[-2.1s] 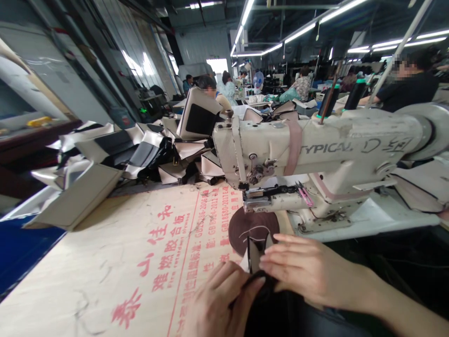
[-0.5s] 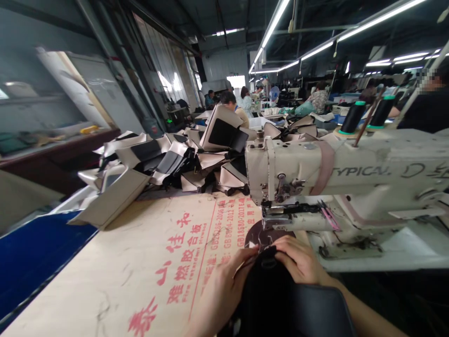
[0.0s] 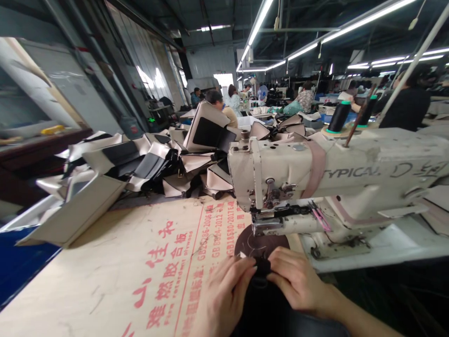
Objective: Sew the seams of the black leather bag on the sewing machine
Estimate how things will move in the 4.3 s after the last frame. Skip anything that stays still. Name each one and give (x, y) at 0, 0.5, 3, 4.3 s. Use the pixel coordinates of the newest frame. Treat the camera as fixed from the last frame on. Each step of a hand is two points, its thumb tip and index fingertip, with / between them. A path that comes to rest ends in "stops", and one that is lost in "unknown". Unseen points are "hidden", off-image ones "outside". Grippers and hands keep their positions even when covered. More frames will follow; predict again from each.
black and beige leather bag: (270, 304) (269, 295) (231, 267) (230, 258)
left hand: (248, 273)/(253, 267) (242, 270)/(260, 262) (256, 240)/(247, 235) (249, 217)/(242, 223)
right hand: (270, 278)/(271, 282) (269, 265)/(269, 263) (260, 224)/(250, 234) (255, 225)/(248, 227)

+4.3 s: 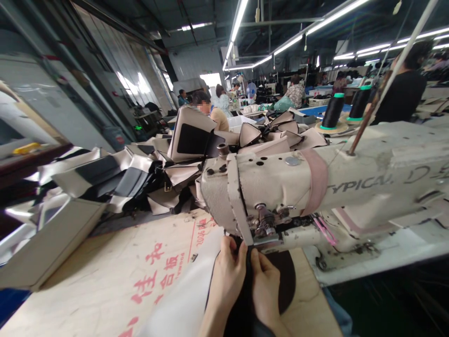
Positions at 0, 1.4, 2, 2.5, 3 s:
black and beige leather bag: (224, 300) (222, 302) (214, 296) (216, 297) (211, 291)
left hand: (244, 242)/(236, 250) (240, 237)/(235, 236) (240, 238)/(236, 238) (242, 239)/(233, 250) (238, 231)/(234, 235)
right hand: (252, 250)/(245, 251) (249, 246)/(245, 267) (386, 255)/(391, 237) (400, 242)/(404, 222) (394, 241)/(405, 222)

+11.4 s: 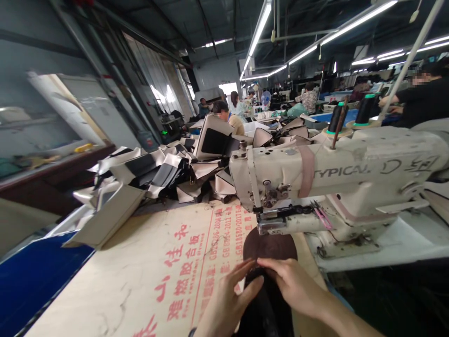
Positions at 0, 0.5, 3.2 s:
black and beige leather bag with buckle strap: (261, 307) (267, 297) (265, 316)
left hand: (259, 277)/(257, 258) (250, 282)/(251, 287) unknown
right hand: (272, 273)/(254, 262) (277, 270)/(260, 259) (288, 301)/(284, 298)

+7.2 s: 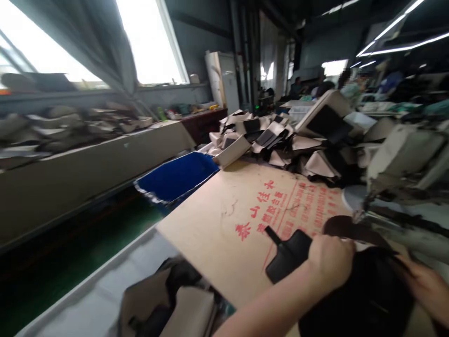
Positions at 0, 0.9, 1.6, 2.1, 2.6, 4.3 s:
black and beige leather bag with buckle strap: (354, 295) (381, 227) (372, 227) (372, 231) (370, 229) (335, 188)
left hand: (348, 256)/(350, 255) (393, 232)/(386, 223) (385, 211)/(367, 216) (364, 221)/(384, 216) (373, 213)/(379, 219) unknown

